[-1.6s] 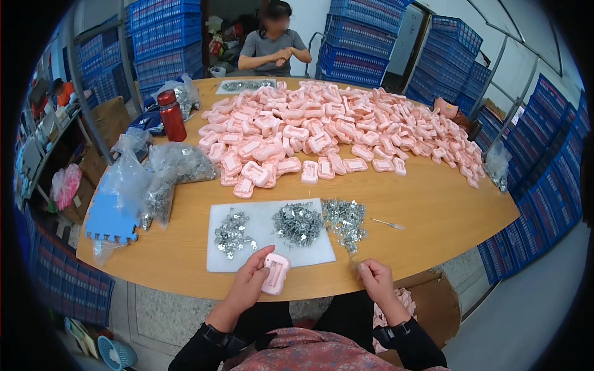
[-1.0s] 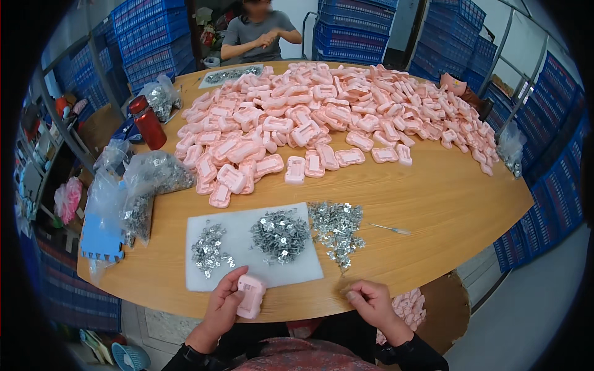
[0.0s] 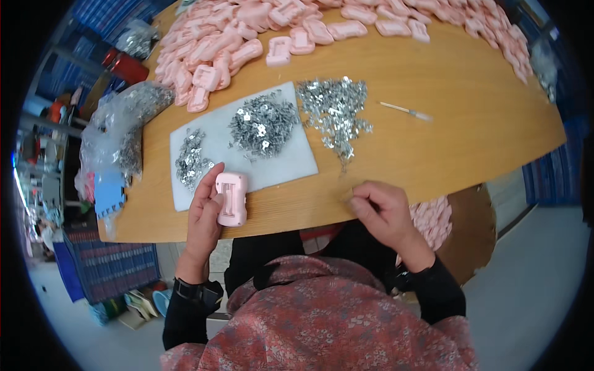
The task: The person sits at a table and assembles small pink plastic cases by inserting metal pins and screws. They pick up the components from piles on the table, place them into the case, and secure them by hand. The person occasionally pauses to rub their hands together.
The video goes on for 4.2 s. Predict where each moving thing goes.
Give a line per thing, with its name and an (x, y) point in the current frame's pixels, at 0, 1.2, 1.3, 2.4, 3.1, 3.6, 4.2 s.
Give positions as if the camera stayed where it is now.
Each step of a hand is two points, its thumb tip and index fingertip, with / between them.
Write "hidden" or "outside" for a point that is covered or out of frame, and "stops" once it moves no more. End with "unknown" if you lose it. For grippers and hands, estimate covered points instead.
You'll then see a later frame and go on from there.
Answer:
pink plastic case: (231, 198) (220, 200) (220, 198) (218, 202) (218, 201) (228, 215) (190, 205)
left hand: (221, 196)/(223, 166) (221, 186)/(238, 168) (218, 184)/(236, 168) (218, 189)/(236, 172) (200, 182)/(232, 166) (220, 206)/(248, 192) (183, 194)/(198, 175)
right hand: (350, 203)/(353, 200) (334, 191)/(336, 182) (354, 183)/(355, 175) (360, 161)/(364, 153) (259, 161)/(247, 152) (222, 164)/(212, 156) (213, 172)/(212, 164)

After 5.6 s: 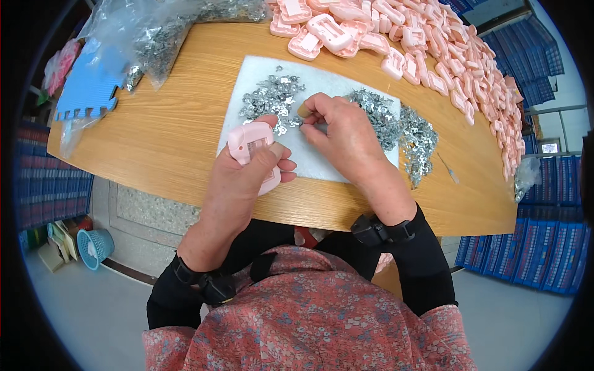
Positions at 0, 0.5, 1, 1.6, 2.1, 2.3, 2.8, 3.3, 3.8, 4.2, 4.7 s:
pink plastic case: (255, 157) (268, 158) (271, 159) (264, 160) (263, 159) (263, 159) (263, 160) (275, 157) (269, 146) (255, 149) (254, 150)
left hand: (276, 144)/(273, 121) (240, 117)/(287, 119) (245, 117)/(291, 123) (238, 119)/(281, 123) (238, 119)/(282, 124) (238, 120)/(282, 124) (238, 121)/(282, 125) (290, 136)/(295, 121) (296, 139)/(289, 109) (279, 140)/(273, 111) (279, 141)/(274, 115)
right hand: (308, 126)/(308, 116) (312, 131)/(314, 116) (316, 136)/(320, 125) (319, 133)/(323, 124) (315, 123)/(316, 114) (321, 121)/(324, 110) (319, 137)/(320, 126) (323, 135)/(330, 122) (326, 141)/(329, 130) (322, 150)/(316, 142) (321, 134)/(317, 123)

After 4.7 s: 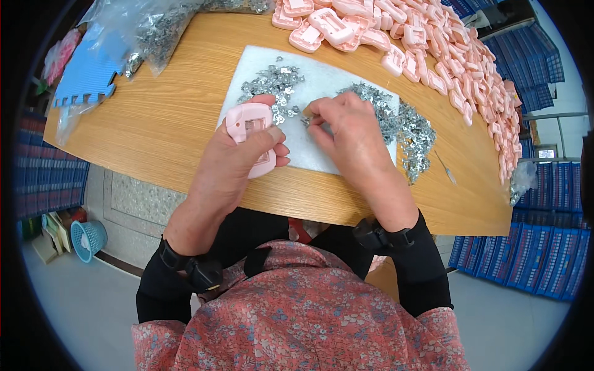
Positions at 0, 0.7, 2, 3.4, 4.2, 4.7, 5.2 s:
pink plastic case: (251, 139) (252, 141) (271, 141) (277, 143) (307, 168) stops
small metal battery contact: hidden (306, 104) (305, 132) (520, 87) (335, 152) (327, 150) (325, 153)
left hand: (278, 130)/(273, 105) (278, 132)/(274, 104) (294, 130)/(290, 104) (259, 108)/(291, 105) (291, 127)/(329, 129) (301, 131)/(329, 133) (299, 131)/(330, 137)
right hand: (319, 126)/(317, 115) (307, 101)/(308, 91) (313, 124)/(316, 112) (513, 80)/(514, 73) (343, 155)/(357, 139) (337, 153)/(344, 141) (354, 155)/(361, 138)

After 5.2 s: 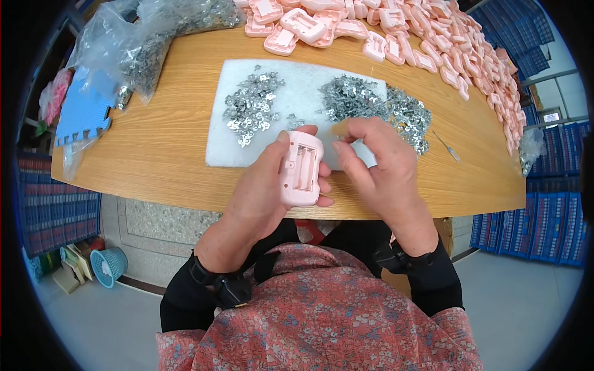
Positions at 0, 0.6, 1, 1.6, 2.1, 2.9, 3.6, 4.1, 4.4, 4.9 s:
pink plastic case: (302, 168) (326, 184) (294, 180) (294, 189) (299, 184) (303, 188) (292, 176) (325, 171) (327, 173) (321, 157)
small metal contact plate: hidden hidden hidden hidden hidden hidden hidden (364, 181) (363, 188) (366, 165)
left hand: (283, 133)/(317, 134) (324, 171)/(333, 146) (304, 159)/(323, 151) (296, 167)/(329, 167) (298, 157)/(331, 155) (322, 176)/(332, 166) (307, 161)/(315, 147) (346, 176)/(348, 141) (351, 178)/(353, 146) (349, 161)/(345, 124)
right hand: (340, 148)/(344, 130) (344, 159)/(342, 136) (340, 161)/(340, 143) (325, 167)/(323, 158) (347, 168)/(348, 142) (392, 171)/(399, 160) (403, 129)/(405, 121) (373, 181)/(373, 171) (367, 189)/(368, 177) (370, 172)/(372, 153)

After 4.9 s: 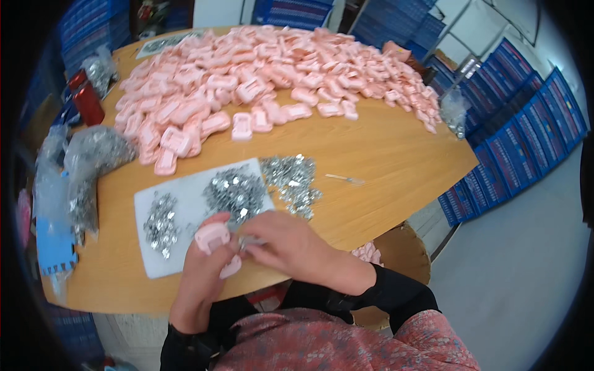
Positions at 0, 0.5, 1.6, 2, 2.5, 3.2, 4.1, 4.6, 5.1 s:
pink plastic case: (218, 249) (224, 247) (245, 267) (246, 268) (248, 275) (214, 272) (217, 267) (238, 269) (393, 257)
left hand: (238, 244)/(229, 214) (240, 239)/(233, 213) (223, 233)/(258, 239) (228, 239)/(253, 235) (236, 263)/(245, 242) (209, 249)/(234, 241) (212, 245)/(233, 236) (234, 249)/(258, 241) (374, 257)/(370, 237)
right hand: (253, 248)/(245, 235) (256, 241)/(254, 229) (251, 247)/(246, 236) (246, 249)/(244, 244) (247, 254)/(247, 237) (235, 254)/(231, 238) (229, 269)/(229, 238) (246, 273)/(247, 233) (399, 262)/(403, 241)

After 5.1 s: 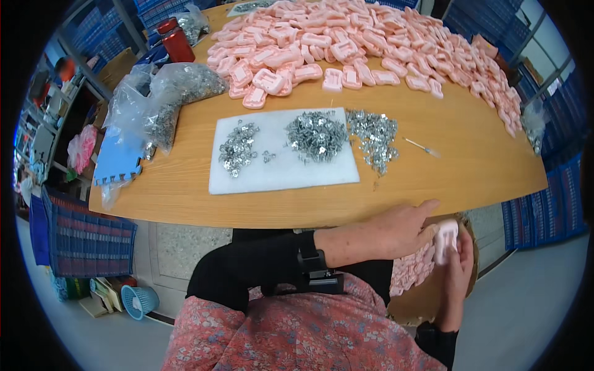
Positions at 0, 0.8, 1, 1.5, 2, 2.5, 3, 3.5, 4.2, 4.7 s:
pink plastic case: (268, 81) (271, 83) (259, 64) (251, 171) (316, 194) (312, 191) (315, 192) (320, 200) stops
small metal contact plate: hidden hidden hidden hidden (352, 192) (335, 192) (339, 184) (326, 183) (329, 176) (327, 184)
left hand: (430, 227)/(430, 207) (261, 88)/(273, 69) (261, 77)/(256, 56) (257, 171)/(267, 152) (334, 197)/(336, 183) (331, 191)/(335, 180) (316, 169)/(336, 176) (313, 171)/(337, 194) stops
right hand: (451, 247)/(460, 227) (436, 220)/(441, 204) (415, 205)/(417, 194) (385, 190)/(386, 181) (358, 194)/(361, 181) (344, 202)/(340, 181) (345, 181)/(344, 166) (333, 184)/(333, 172) (337, 181)/(338, 171) (335, 186)/(338, 176)

